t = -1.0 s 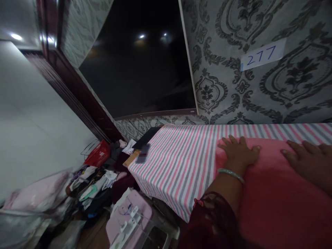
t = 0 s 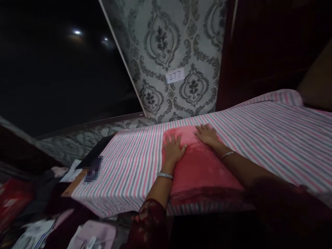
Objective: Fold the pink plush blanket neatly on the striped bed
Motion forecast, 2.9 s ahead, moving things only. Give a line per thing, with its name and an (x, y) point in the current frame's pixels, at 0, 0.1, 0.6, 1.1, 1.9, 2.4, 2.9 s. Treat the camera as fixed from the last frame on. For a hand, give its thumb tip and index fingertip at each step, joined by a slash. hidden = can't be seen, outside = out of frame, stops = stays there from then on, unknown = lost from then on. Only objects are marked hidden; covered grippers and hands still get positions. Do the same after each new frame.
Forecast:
left hand: (187, 144)/(179, 135) (187, 144)/(179, 135) (179, 149)/(172, 139) (168, 176)/(168, 168) (163, 181)/(163, 175) (168, 186)/(165, 183) (163, 158)/(160, 154)
right hand: (195, 131)/(196, 127) (193, 136)/(194, 129) (204, 144)/(202, 135) (226, 152)/(228, 144) unknown

